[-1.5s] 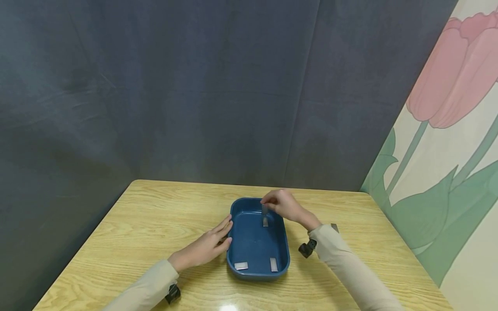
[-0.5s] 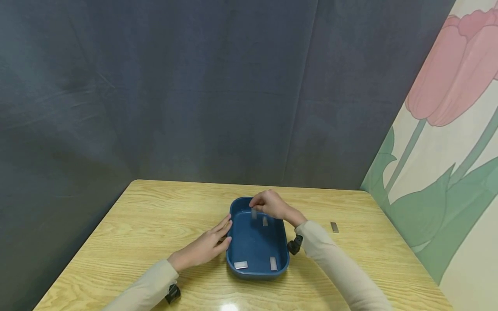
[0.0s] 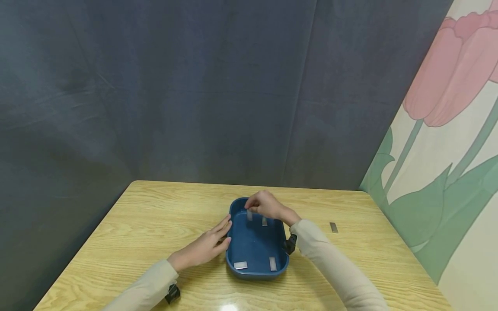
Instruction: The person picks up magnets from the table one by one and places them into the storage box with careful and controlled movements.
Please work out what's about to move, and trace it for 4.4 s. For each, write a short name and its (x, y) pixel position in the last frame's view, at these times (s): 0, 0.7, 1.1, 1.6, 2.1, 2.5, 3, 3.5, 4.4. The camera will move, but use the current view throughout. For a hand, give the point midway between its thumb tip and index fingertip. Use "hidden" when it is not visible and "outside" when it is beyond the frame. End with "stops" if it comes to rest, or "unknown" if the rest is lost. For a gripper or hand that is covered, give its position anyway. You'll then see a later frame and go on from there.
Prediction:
small silver rectangular magnet: (250, 216) (243, 218) (240, 220) stops
right hand: (252, 209) (245, 210) (244, 212) (244, 214) (244, 215) stops

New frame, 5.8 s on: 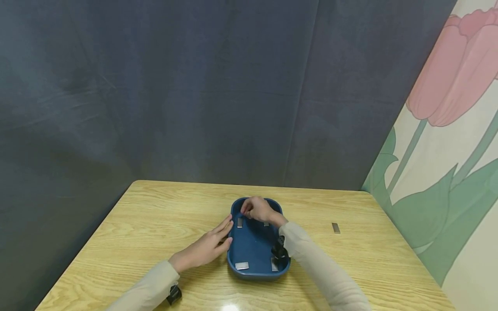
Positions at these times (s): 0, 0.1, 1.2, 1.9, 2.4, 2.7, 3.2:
right hand: (250, 213) (250, 212) (250, 208) (254, 206) (260, 206) (263, 206) (269, 206)

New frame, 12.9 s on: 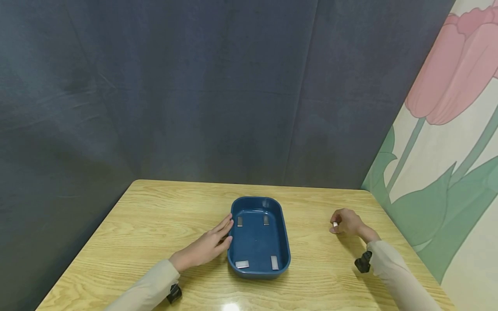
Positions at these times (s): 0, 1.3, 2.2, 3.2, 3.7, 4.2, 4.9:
small silver rectangular magnet: (335, 225) (331, 226) (330, 227) (328, 226) (326, 226) (325, 226) (321, 223)
right hand: (337, 228) (335, 223) (334, 223) (332, 222) (331, 221) (329, 219) (326, 218)

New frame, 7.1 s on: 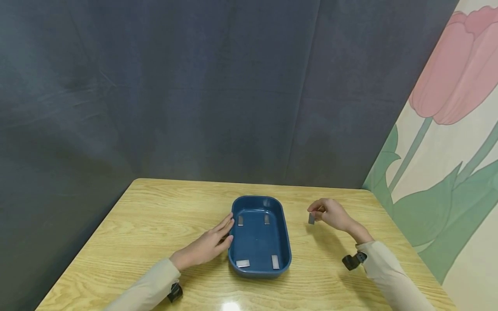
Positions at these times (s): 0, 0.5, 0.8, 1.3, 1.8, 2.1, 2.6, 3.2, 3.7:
small silver rectangular magnet: (312, 218) (308, 216) (305, 215) (299, 213) (296, 213) (293, 214) (289, 215) (284, 217) (279, 219)
right hand: (316, 212) (313, 210) (311, 209) (305, 208) (301, 208) (298, 208) (293, 210) (289, 210) (283, 213)

